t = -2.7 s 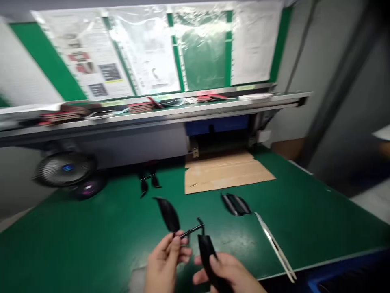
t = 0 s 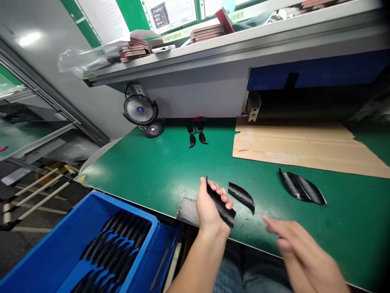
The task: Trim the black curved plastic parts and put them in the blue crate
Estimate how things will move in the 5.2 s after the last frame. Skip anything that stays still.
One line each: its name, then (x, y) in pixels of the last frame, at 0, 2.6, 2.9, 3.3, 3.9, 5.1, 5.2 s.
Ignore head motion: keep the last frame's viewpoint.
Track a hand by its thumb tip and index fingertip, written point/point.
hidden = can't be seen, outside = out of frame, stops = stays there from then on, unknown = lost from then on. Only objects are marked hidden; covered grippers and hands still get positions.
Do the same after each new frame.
black curved plastic part: (242, 197) hidden (220, 209) (207, 207) (209, 208) (207, 178) (208, 178)
black curved plastic part: (292, 186) (292, 186) (292, 186) (292, 186) (292, 186) (286, 180) (284, 177)
slim trimming knife: hidden (300, 227) (243, 233) (220, 227) (222, 226) (299, 193) (291, 185)
right hand: (285, 242)/(274, 222) (277, 236)/(262, 211) (232, 227)/(231, 222) (236, 238)/(227, 221) (233, 232)/(230, 240) (286, 189)/(286, 187) (290, 187)/(285, 183)

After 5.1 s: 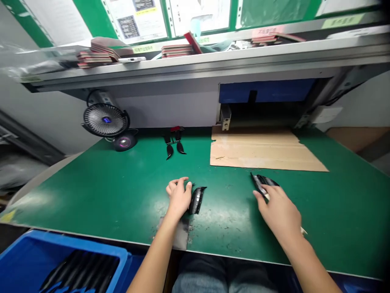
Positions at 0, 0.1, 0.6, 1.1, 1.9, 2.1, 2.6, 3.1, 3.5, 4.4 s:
black curved plastic part: (259, 185) (257, 182) (240, 224) (226, 226) (207, 243) (205, 244) (206, 233) (199, 225) (223, 210) (261, 199)
black curved plastic part: (269, 182) (269, 182) (269, 182) (269, 182) (269, 182) (269, 182) (269, 182) (269, 182) (269, 182) (214, 220)
slim trimming knife: (268, 198) (259, 192) (282, 234) (260, 241) (229, 244) (229, 246) (233, 240) (277, 244) (254, 225) (249, 230)
left hand: (188, 183)/(188, 181) (190, 184)/(189, 180) (219, 199)/(241, 213) (219, 210)/(219, 210) (172, 224)/(181, 250) (173, 224)/(181, 251) (176, 213)/(182, 240) (169, 205)/(174, 229) (207, 193)/(212, 199) (199, 193)/(199, 211)
right hand: (259, 194)/(259, 192) (262, 192)/(257, 188) (262, 223)/(255, 227) (236, 236)/(233, 226) (225, 253)/(215, 233) (227, 255)/(216, 236) (237, 252)/(227, 231) (246, 237)/(258, 254) (240, 218)/(238, 218) (242, 238)/(235, 216)

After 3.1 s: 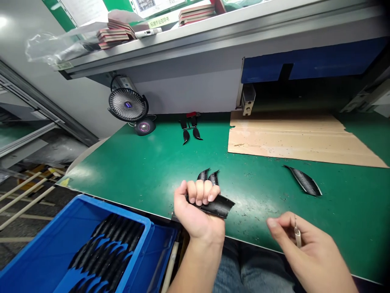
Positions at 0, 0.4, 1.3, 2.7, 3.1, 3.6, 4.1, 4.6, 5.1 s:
black curved plastic part: (214, 177) (214, 177) (214, 177) (214, 177) (214, 177) (214, 177) (211, 188) (213, 220) (194, 251)
black curved plastic part: (214, 206) (239, 195) (284, 191) stops
black curved plastic part: (305, 181) (305, 181) (230, 204) (235, 212) (250, 188) (275, 193) (268, 191) stops
slim trimming knife: (297, 235) (271, 214) (265, 217) (253, 223) (297, 239) (305, 224) (313, 208) stops
left hand: (185, 184)/(190, 206) (225, 176)/(230, 183) (215, 175)/(216, 193) (211, 181)/(213, 203) (255, 160)/(253, 169) (287, 176)/(261, 158) (216, 204)/(211, 199) (206, 226)/(206, 232) (165, 229)/(168, 236)
right hand: (266, 224)/(278, 242) (259, 204)/(256, 204) (262, 225)/(254, 202) (265, 234)/(261, 212) (294, 233)/(289, 222) unknown

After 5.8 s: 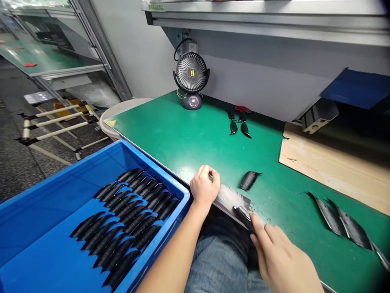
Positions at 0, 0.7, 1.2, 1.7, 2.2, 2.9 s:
black curved plastic part: (244, 217) (241, 196) (238, 192) (233, 187) (239, 208) (230, 191)
right hand: (248, 218)/(242, 199) (251, 216)/(252, 204) (249, 214)/(249, 202) (246, 212)/(246, 197) (243, 214)/(240, 196) (247, 208)/(243, 193)

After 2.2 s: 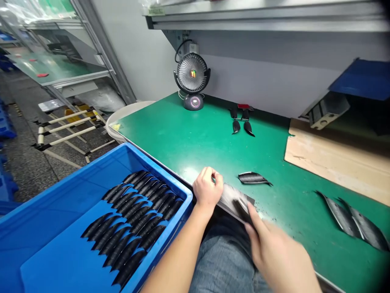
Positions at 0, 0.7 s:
black curved plastic part: (243, 211) (234, 192)

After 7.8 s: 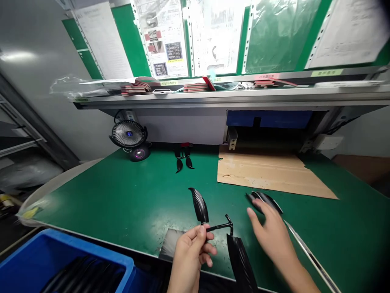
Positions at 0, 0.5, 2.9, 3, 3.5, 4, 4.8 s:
slim trimming knife: (306, 248) (306, 248) (306, 248) (306, 248) (296, 251) (230, 275) (232, 263)
black curved plastic part: (200, 206) (216, 208) (188, 258) (186, 247) (211, 238) (210, 243) (206, 243)
black curved plastic part: (242, 265) (267, 266) (226, 231) (235, 222) (241, 227) stops
thin black plastic sprue: (221, 225) (238, 241) hidden hidden hidden hidden hidden
left hand: (209, 224)/(209, 226) (227, 232)/(227, 237) (185, 246)/(188, 230) (183, 229)/(189, 231) (194, 211)/(205, 217) (192, 216)/(204, 226) (190, 219)/(200, 225)
right hand: (248, 211)/(249, 205) (251, 272)/(243, 252) (229, 234)/(235, 214) (247, 229)/(253, 214) (292, 260)/(288, 250) (241, 283)/(234, 288) (239, 274)/(236, 259)

